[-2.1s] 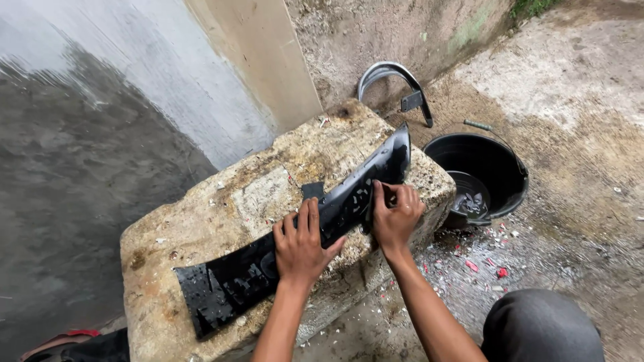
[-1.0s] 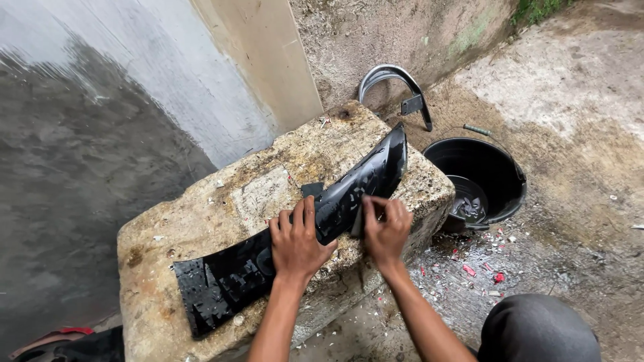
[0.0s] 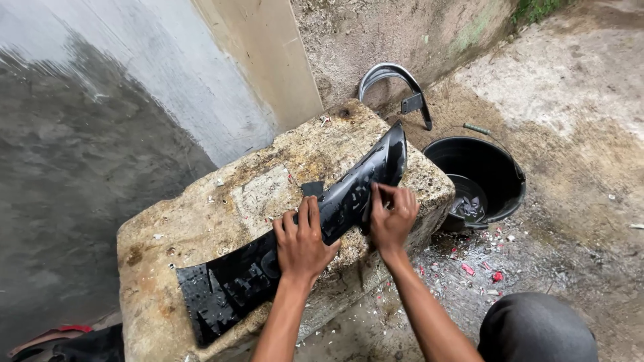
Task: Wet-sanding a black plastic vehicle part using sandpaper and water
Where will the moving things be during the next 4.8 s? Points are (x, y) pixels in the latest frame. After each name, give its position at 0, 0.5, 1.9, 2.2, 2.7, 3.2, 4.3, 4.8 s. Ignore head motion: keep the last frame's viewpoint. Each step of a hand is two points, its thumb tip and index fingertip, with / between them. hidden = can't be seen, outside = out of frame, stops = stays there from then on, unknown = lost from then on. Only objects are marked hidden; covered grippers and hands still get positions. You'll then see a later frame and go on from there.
folded grey sandpaper piece: (373, 208) (360, 222) (368, 214) (359, 226) (367, 216) (378, 202) (359, 223) (370, 211)
right hand: (371, 188)/(377, 189) (366, 202)/(370, 206) (369, 196)/(374, 199) (364, 206)/(368, 210) (370, 198)/(374, 201) (378, 180)/(384, 186) (363, 203)/(370, 208) (373, 188)/(377, 194)

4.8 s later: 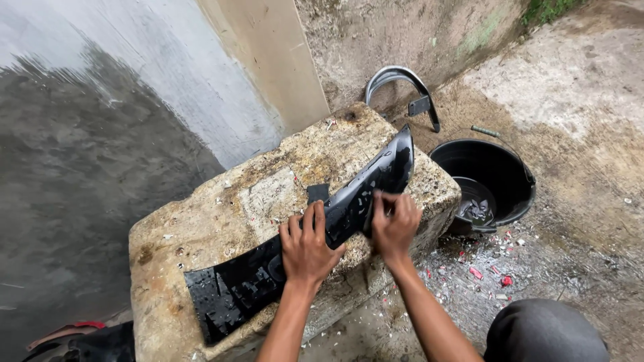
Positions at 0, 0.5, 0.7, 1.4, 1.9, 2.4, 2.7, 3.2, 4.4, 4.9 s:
folded grey sandpaper piece: (373, 215) (392, 193) (365, 225) (389, 195) (372, 211) (362, 227) (375, 207) (363, 229) (368, 222) (361, 234)
right hand: (376, 193)/(380, 198) (386, 177)/(393, 183) (373, 204)/(374, 209) (382, 177)/(389, 182) (376, 192)/(381, 196) (366, 209)/(372, 213) (380, 187)/(385, 191) (366, 211)/(371, 214) (373, 201)/(376, 203) (365, 213)/(371, 216)

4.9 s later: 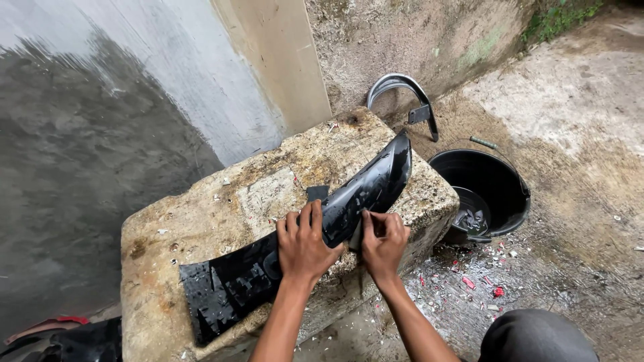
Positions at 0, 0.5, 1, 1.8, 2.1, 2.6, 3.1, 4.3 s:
folded grey sandpaper piece: (359, 235) (369, 221) (379, 211) (375, 216) (362, 231) (374, 215) (381, 208) (378, 210)
right hand: (363, 215)/(369, 218) (373, 200)/(378, 204) (379, 192)/(386, 197) (380, 194)/(384, 201) (366, 211)/(372, 217) (379, 194)/(383, 200) (384, 187)/(389, 194) (381, 189)/(387, 197)

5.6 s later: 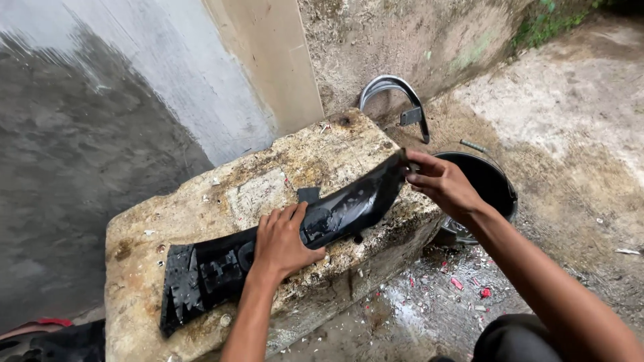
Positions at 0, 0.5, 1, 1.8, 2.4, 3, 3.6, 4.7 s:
folded grey sandpaper piece: (413, 167) (393, 183) (380, 218) (378, 223) (378, 223) (381, 219) (376, 226) (378, 214)
right hand: (408, 182)/(405, 156) (388, 188)/(389, 177) (398, 214)/(375, 207) (384, 216)/(366, 216) (379, 215)/(367, 213) (379, 208)/(370, 206) (380, 216)/(367, 218) (386, 205)/(374, 204)

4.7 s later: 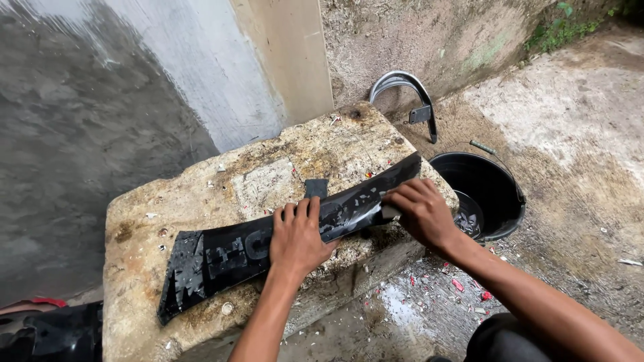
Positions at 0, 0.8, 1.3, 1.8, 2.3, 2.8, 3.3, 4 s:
folded grey sandpaper piece: (390, 210) (389, 209) (383, 229) (389, 222) (393, 199) (385, 208) (385, 237) (390, 224)
right hand: (399, 201)/(387, 200) (400, 199)/(387, 198) (391, 220)/(374, 218) (397, 214)/(377, 212) (403, 195)/(389, 191) (399, 207)/(383, 203) (394, 230)/(372, 228) (397, 224)/(376, 217)

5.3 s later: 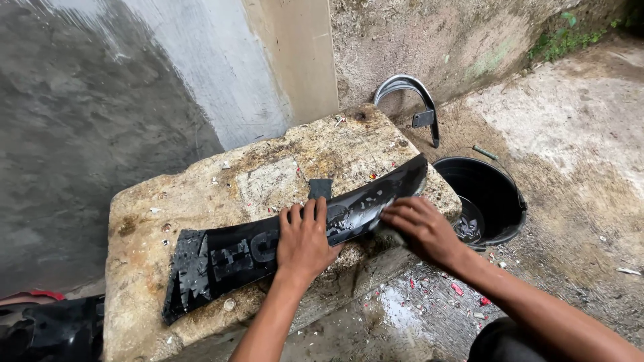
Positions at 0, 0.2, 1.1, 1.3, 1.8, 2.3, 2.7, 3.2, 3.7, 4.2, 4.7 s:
folded grey sandpaper piece: (390, 232) (397, 212) (392, 229) (397, 217) (397, 215) (389, 233) (385, 233) (394, 218) (396, 215) (386, 233) (389, 233)
right hand: (386, 227)/(382, 218) (394, 210)/(393, 204) (389, 222)/(386, 217) (395, 214)/(392, 207) (393, 212)/(392, 206) (387, 228)/(383, 222) (383, 227)/(380, 224) (394, 213)/(389, 209) (392, 212)/(391, 206) (382, 229)/(380, 224) (385, 226)/(383, 220)

